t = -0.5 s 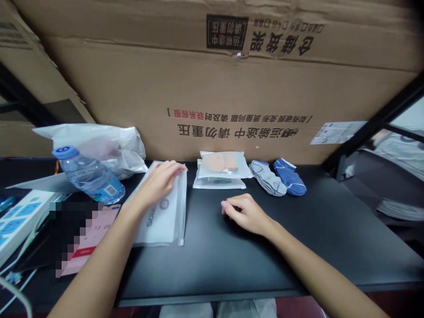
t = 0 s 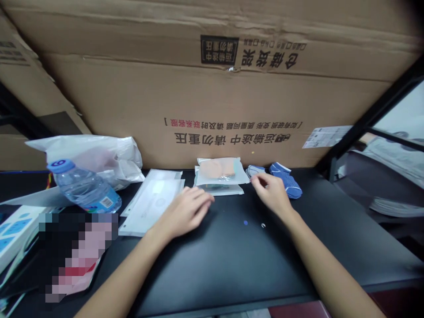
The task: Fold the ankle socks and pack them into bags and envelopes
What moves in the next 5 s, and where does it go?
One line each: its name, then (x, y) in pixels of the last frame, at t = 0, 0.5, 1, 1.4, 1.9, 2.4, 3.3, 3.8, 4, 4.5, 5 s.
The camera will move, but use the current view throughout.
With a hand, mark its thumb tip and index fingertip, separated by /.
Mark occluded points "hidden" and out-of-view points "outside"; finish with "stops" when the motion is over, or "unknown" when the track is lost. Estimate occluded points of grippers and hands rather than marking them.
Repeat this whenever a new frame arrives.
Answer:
gray ankle socks with blue trim: (257, 174) (274, 221) (223, 235) (222, 234) (222, 229) (222, 228) (222, 229) stops
left hand: (207, 200)/(212, 200) (215, 214)/(220, 216) (213, 205)/(215, 197) (213, 206)/(216, 198) (218, 205)/(220, 208) (212, 205)/(215, 203) (210, 204)/(213, 203) (210, 200)/(213, 197) (211, 203)/(213, 201) (208, 200)/(211, 201) (216, 206)/(216, 208)
right hand: (252, 180)/(251, 186) (262, 202)/(266, 210) (222, 210)/(217, 209) (222, 210)/(216, 199) (224, 207)/(218, 204) (226, 206)/(219, 208) (228, 209)/(222, 209) (228, 210)/(218, 209) (227, 209)/(218, 209) (227, 212)/(215, 205) (226, 213)/(218, 212)

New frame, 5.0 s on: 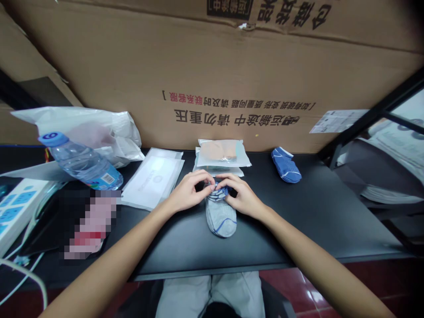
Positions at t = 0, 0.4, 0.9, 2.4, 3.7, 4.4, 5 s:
frosted zip bag with logo: (154, 183) (154, 183) (154, 183) (160, 198) (188, 215) (186, 206) (194, 205)
gray ankle socks with blue trim: (221, 209) (220, 209) (221, 208) (221, 206) (231, 218) (221, 206) (226, 213)
left hand: (214, 186)/(214, 188) (206, 179)/(205, 183) (214, 185)/(213, 184) (182, 179)/(176, 184) (205, 186)/(199, 194) (210, 189)/(203, 196) (215, 186)/(208, 195)
right hand: (223, 193)/(216, 192) (225, 195)/(213, 189) (223, 197)/(218, 190) (220, 188)/(216, 183) (212, 201)/(216, 199) (219, 184)/(216, 181) (213, 191)/(221, 190)

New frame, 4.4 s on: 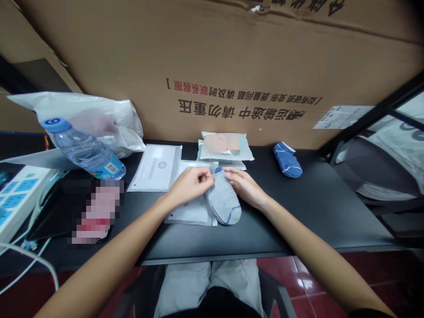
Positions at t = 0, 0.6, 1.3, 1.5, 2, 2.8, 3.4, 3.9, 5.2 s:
frosted zip bag with logo: (191, 196) (198, 195) (204, 190) (204, 188) (205, 187) (208, 186) (208, 190) (203, 191) (216, 192)
gray ankle socks with blue trim: (224, 198) (229, 205) (235, 198) (234, 196) (232, 192) hidden hidden hidden hidden
left hand: (213, 180)/(206, 188) (219, 178)/(212, 186) (224, 215)/(228, 209) (224, 211)/(223, 209) (226, 204)/(225, 210) (227, 201)/(226, 205) (228, 201)/(230, 207) (221, 205)/(219, 209) (220, 226)/(223, 225)
right hand: (222, 176)/(219, 173) (216, 182)/(224, 182) (231, 189)/(226, 175) (233, 199)/(224, 173) (228, 185)/(224, 180) (219, 187)/(218, 182) (214, 204)/(217, 198) (228, 186)/(224, 186) (234, 175)/(235, 183)

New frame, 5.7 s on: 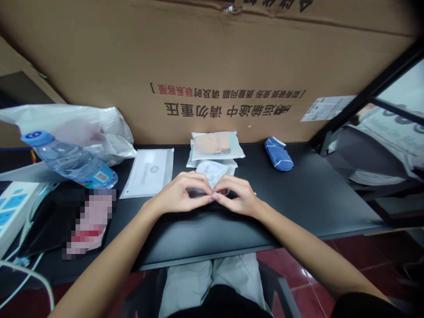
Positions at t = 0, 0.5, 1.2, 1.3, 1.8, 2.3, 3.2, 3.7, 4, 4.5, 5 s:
frosted zip bag with logo: (210, 180) (198, 183) (220, 213) (219, 221) (213, 205) (204, 162) (216, 141) (218, 137) (214, 137) stops
left hand: (213, 199)/(215, 200) (188, 182)/(185, 183) (186, 176)/(195, 191) (206, 208)/(207, 206) (205, 190)/(197, 191) (176, 147)/(176, 146) (193, 171)/(191, 163) (197, 170)/(197, 163) (198, 179)/(201, 161) (191, 176)/(196, 163) (172, 164)/(168, 161)
right hand: (215, 198)/(213, 195) (228, 176)/(229, 176) (260, 158)/(248, 173) (238, 176)/(237, 190) (228, 168)/(227, 171) (226, 157)/(226, 162) (232, 153)/(225, 153) (231, 150)/(225, 145) (229, 151)/(223, 146) (228, 154)/(220, 145) (226, 163)/(219, 172)

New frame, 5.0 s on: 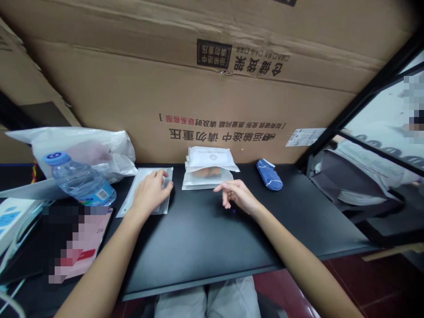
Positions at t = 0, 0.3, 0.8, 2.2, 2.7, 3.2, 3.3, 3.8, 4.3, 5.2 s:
frosted zip bag with logo: (147, 192) (149, 199) (162, 231) (207, 227) (200, 239) (176, 204) (176, 204) (159, 216) (160, 205) (155, 201)
blue ankle socks with white trim: (269, 175) (270, 176) (258, 208) (236, 229) (236, 229) (236, 229) (236, 229) (228, 221) (219, 218) (215, 221)
left hand: (172, 182)/(168, 179) (176, 187)/(167, 191) (196, 210)/(180, 217) (208, 218)/(204, 224) (207, 196)/(207, 200) (167, 166)/(168, 169) (164, 165)/(165, 168) (172, 185)/(177, 180) (180, 193)/(175, 195) (208, 201)/(211, 199)
right hand: (223, 182)/(216, 191) (254, 170)/(253, 167) (245, 186)/(247, 195) (208, 203)/(210, 215) (208, 201)/(214, 211) (206, 215)/(211, 221) (205, 216)/(210, 223) (216, 209)/(221, 213) (209, 207)/(213, 211) (214, 200)/(209, 196)

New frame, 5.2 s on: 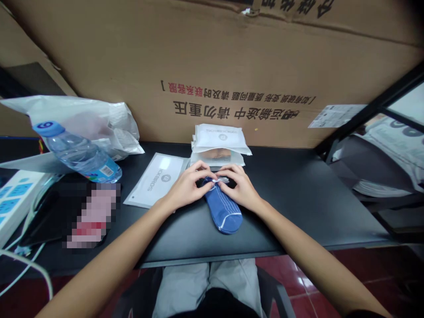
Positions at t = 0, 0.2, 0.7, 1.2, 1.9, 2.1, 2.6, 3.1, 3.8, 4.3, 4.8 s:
left hand: (215, 184)/(217, 182) (217, 184)/(215, 192) (209, 179)/(210, 176) (216, 186)/(216, 189) (213, 184)/(211, 185) (213, 181)/(213, 184) (206, 182)/(204, 184) (208, 175)/(205, 179) (211, 177)/(211, 183) (206, 180)/(205, 183) (215, 180)/(214, 173)
right hand: (221, 183)/(215, 178) (222, 183)/(218, 186) (226, 190)/(218, 191) (224, 187)/(217, 181) (225, 189)/(217, 181) (225, 189)/(215, 182) (224, 190)/(216, 188) (224, 189)/(216, 186) (223, 189)/(214, 183) (224, 190)/(218, 187) (223, 191)/(215, 180)

